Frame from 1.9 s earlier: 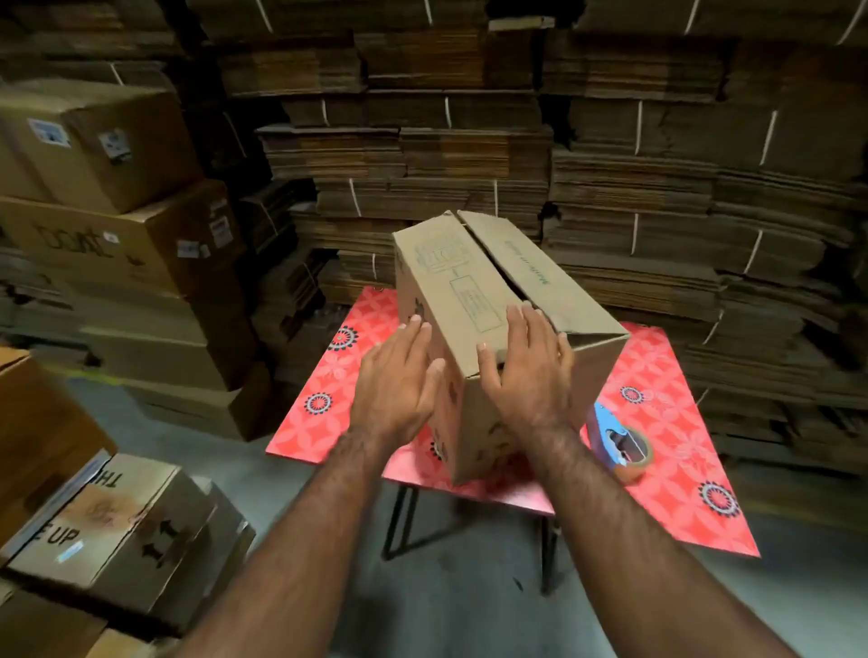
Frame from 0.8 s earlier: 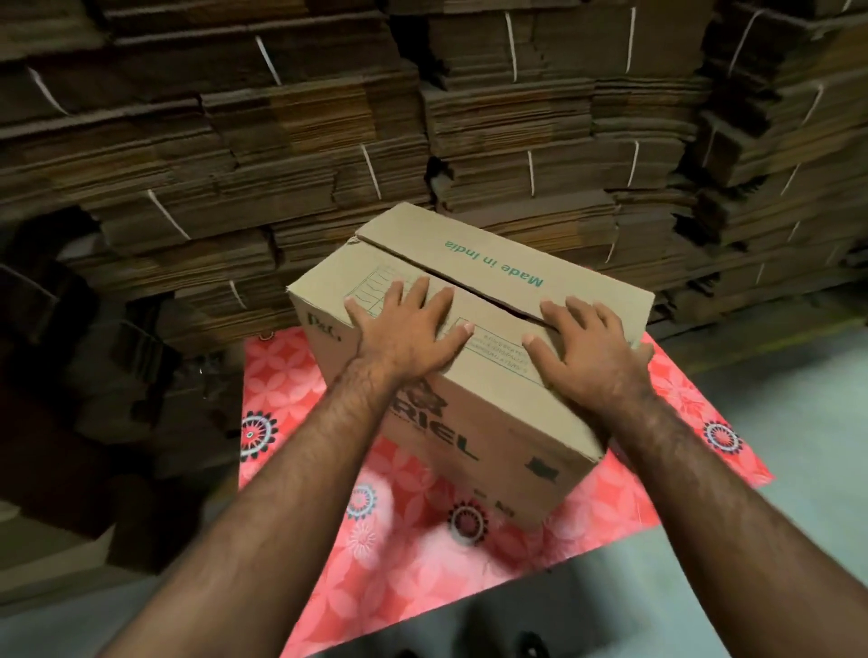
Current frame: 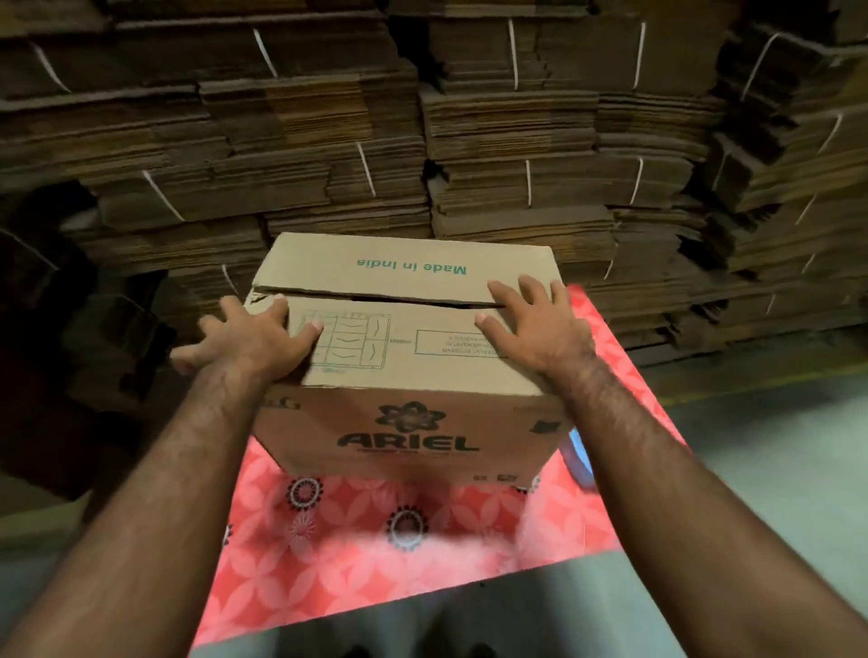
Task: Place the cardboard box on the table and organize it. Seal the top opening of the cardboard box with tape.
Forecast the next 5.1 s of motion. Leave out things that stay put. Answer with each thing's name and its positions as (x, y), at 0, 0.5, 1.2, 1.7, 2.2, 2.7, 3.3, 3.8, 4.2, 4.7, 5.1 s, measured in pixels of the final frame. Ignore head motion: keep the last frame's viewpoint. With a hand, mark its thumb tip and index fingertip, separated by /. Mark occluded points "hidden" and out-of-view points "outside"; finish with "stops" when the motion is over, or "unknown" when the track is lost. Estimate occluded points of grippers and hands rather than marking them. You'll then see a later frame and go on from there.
Ariel cardboard box: (407, 360) (423, 372) (415, 371) (409, 371) (394, 382) (416, 363) (419, 383) stops
blue tape dispenser with tape roll: (580, 461) (580, 461) (580, 461) (580, 461) (580, 461) (594, 436) (657, 358) (476, 258) (281, 279) (300, 235) (329, 259)
left hand: (322, 322)/(285, 312) (313, 341)/(282, 301) (323, 327)/(277, 299) (281, 312)/(231, 306) (512, 338)/(493, 298) (619, 373)/(592, 364) (629, 357)/(618, 320) (388, 214)/(421, 248) (237, 257)/(247, 271) (243, 229)/(251, 235) (276, 266)/(279, 266)
right hand: (484, 316)/(498, 279) (397, 341)/(395, 295) (496, 315)/(520, 283) (533, 297)/(565, 281) (612, 333)/(613, 319) (586, 461)/(589, 446) (679, 367)/(659, 337) (479, 300)/(479, 232) (289, 312)/(288, 246) (296, 258)/(291, 196) (312, 272)/(309, 226)

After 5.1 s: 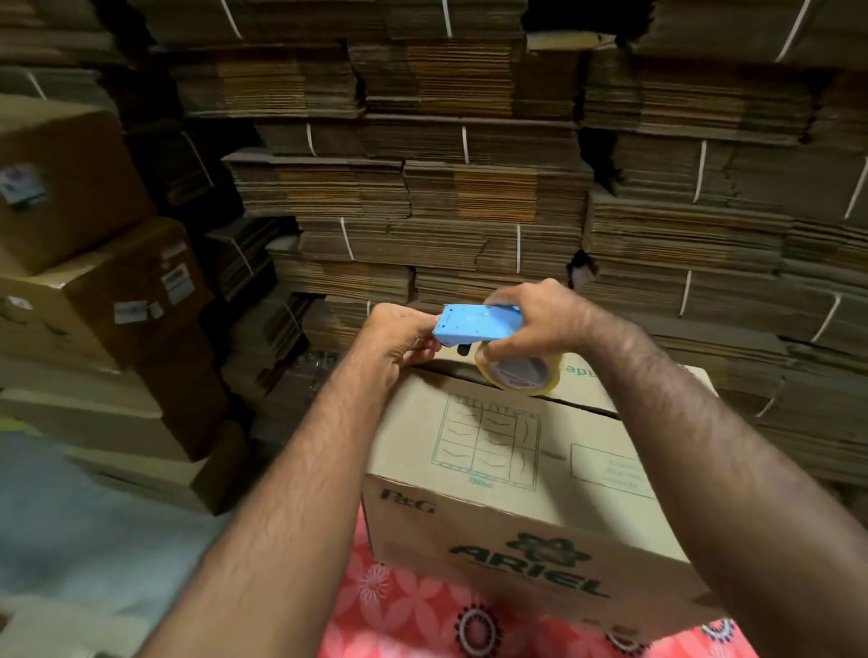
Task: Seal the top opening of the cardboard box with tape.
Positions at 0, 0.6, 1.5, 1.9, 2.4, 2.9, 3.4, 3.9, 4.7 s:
blue tape dispenser with tape roll: (498, 341) (493, 345) (506, 374) (494, 357) (487, 375) (485, 376) (484, 378) (484, 378) (551, 391)
left hand: (445, 333)/(447, 332) (428, 322)/(427, 330) (373, 348)/(372, 356) (363, 336)/(359, 346) (363, 353)/(360, 365) (394, 391)/(393, 394) (389, 346)/(416, 355) (417, 388)/(422, 353) (460, 412)/(448, 365)
right hand: (480, 349)/(483, 304) (476, 346)/(482, 319) (476, 389)/(479, 338) (458, 372)/(466, 319) (448, 390)/(456, 341) (445, 392)/(456, 346) (447, 390)/(455, 350) (445, 377)/(448, 350) (521, 397)/(509, 364)

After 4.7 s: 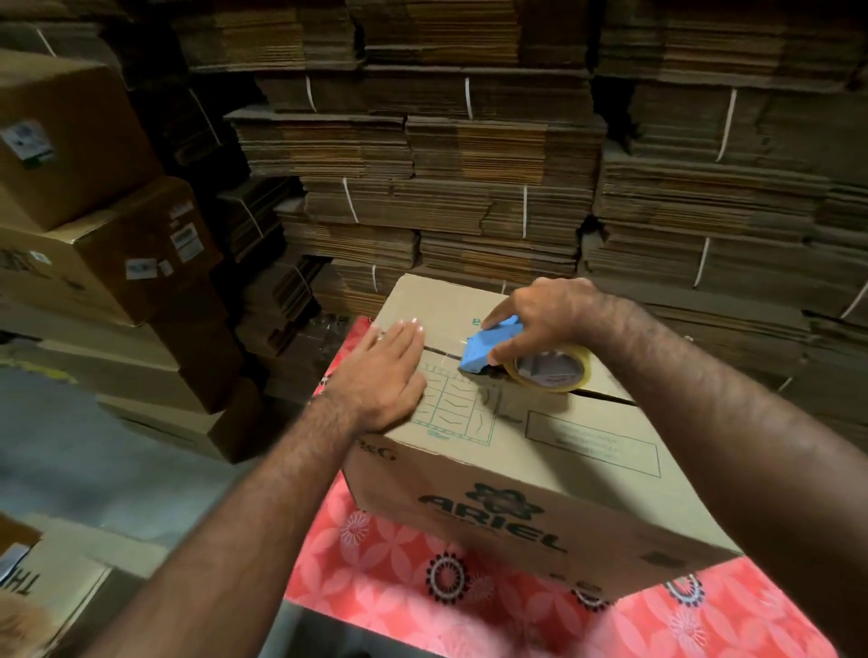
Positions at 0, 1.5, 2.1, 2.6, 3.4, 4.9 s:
blue tape dispenser with tape roll: (522, 353) (580, 383) (707, 414) (740, 423) outside (721, 520)
left hand: (423, 369)/(419, 323) (507, 394)/(505, 344) (519, 398)/(517, 353) (619, 428)/(606, 373) (636, 436)/(624, 383) (747, 477)/(723, 412)
right hand: (484, 356)/(481, 324) (538, 369)/(541, 334) (641, 393)/(619, 354) (661, 409)/(640, 366) (817, 445)/(778, 389) (707, 522)/(711, 508)

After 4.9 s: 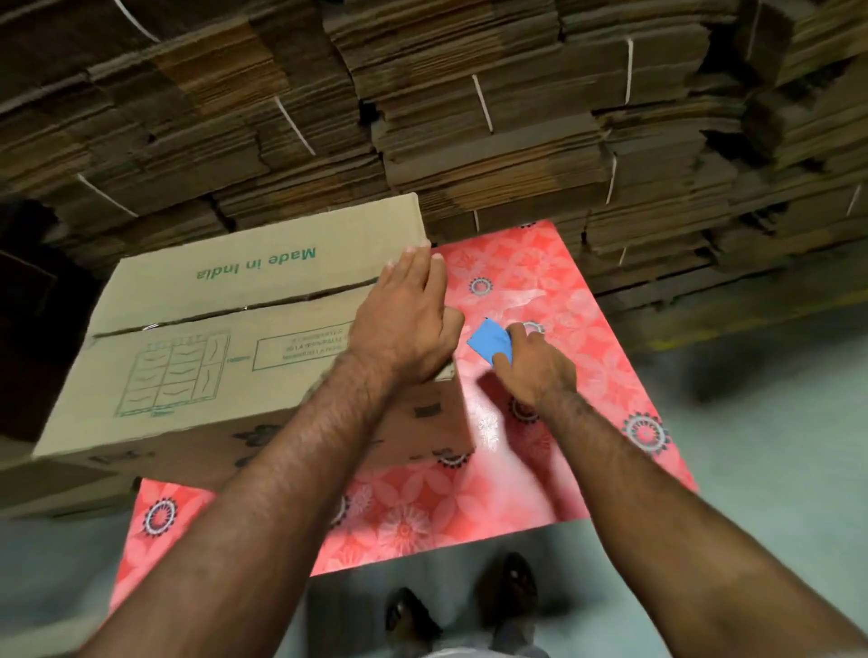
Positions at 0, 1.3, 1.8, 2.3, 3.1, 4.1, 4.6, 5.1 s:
blue tape dispenser with tape roll: (499, 346) hidden (497, 418) stops
left hand: (450, 306)/(434, 254) (384, 314)/(372, 268) (389, 289)/(393, 259) (369, 301)/(367, 264) (316, 331)/(313, 284) (170, 357)/(169, 313) (135, 357)/(133, 314) (35, 347)/(47, 314)
right hand: (499, 353)/(510, 337) (400, 268)/(415, 234) (417, 282)/(426, 282) (415, 293)/(425, 251) (363, 306)/(378, 289) (270, 328)/(287, 288) (179, 356)/(204, 306) (110, 362)/(138, 311)

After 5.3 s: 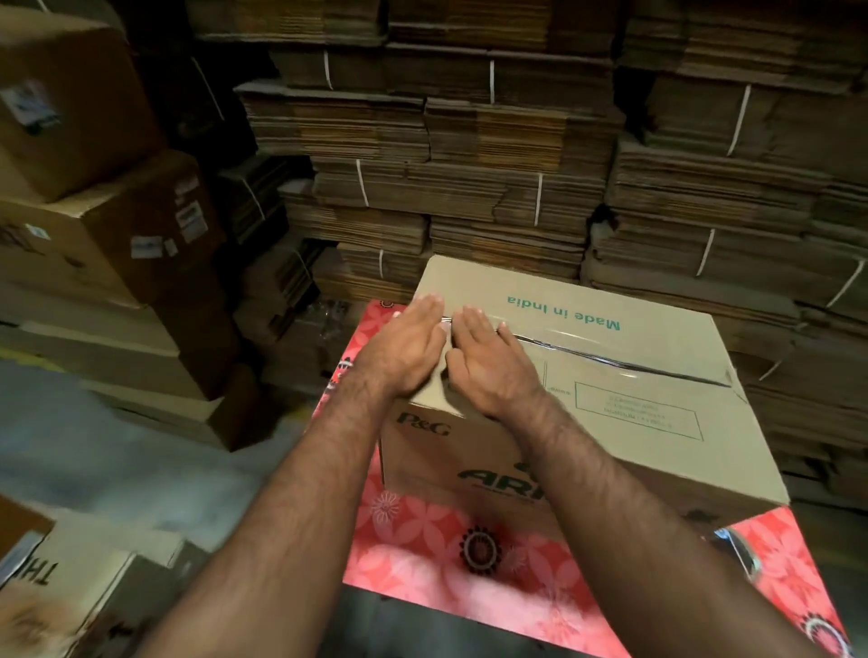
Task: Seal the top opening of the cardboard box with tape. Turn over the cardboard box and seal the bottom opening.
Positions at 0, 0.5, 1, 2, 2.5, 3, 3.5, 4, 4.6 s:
Ariel cardboard box: (563, 407) (563, 407) (563, 407) (558, 410) (571, 424) (563, 381) (580, 371) (556, 396) (563, 422)
left hand: (441, 326)/(439, 300) (445, 331)/(441, 301) (452, 332)/(444, 300) (467, 340)/(451, 308) (594, 457)/(561, 479) (624, 396)/(533, 395) (520, 340)/(531, 328) (506, 370)/(485, 330) (560, 423)/(538, 381)
right hand: (452, 347)/(460, 311) (491, 354)/(507, 319) (601, 381)/(622, 347) (687, 387)/(714, 364) (613, 332)/(627, 320) (632, 313)/(656, 308) (652, 366)/(677, 365) (643, 411)/(682, 393) (659, 437)/(692, 408)

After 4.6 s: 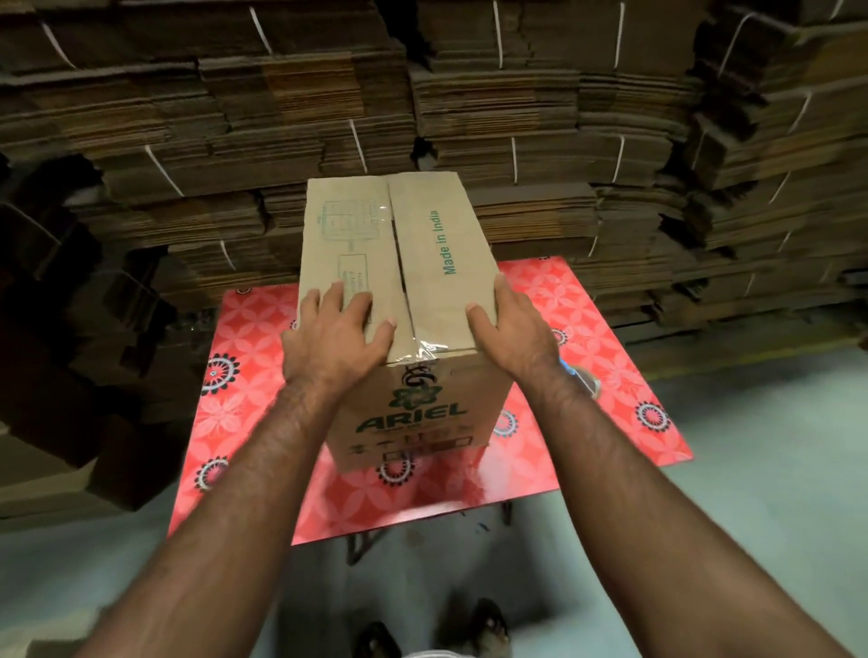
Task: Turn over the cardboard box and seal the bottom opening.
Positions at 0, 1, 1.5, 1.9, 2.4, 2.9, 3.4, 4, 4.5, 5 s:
blue tape dispenser with tape roll: (580, 380) (569, 363) (668, 168) (494, 177) (439, 227) (462, 209) (492, 205) (442, 279) (490, 312) (446, 317)
left hand: (389, 319)/(367, 294) (574, 306)/(570, 308) (513, 146)/(528, 172) (414, 161)/(426, 182) (385, 204)/(388, 206) (386, 187)/(385, 197) (389, 180)/(382, 198) (325, 267)/(322, 283) (309, 317)/(309, 334) (285, 322)/(280, 337)
right hand: (471, 304)/(495, 275) (560, 378)/(565, 359) (589, 225)/(605, 165) (471, 238)/(482, 161) (428, 260)/(440, 193) (434, 241)/(451, 180) (446, 243)/(457, 185) (391, 294)/(373, 233) (461, 344)/(431, 268) (439, 325)/(407, 267)

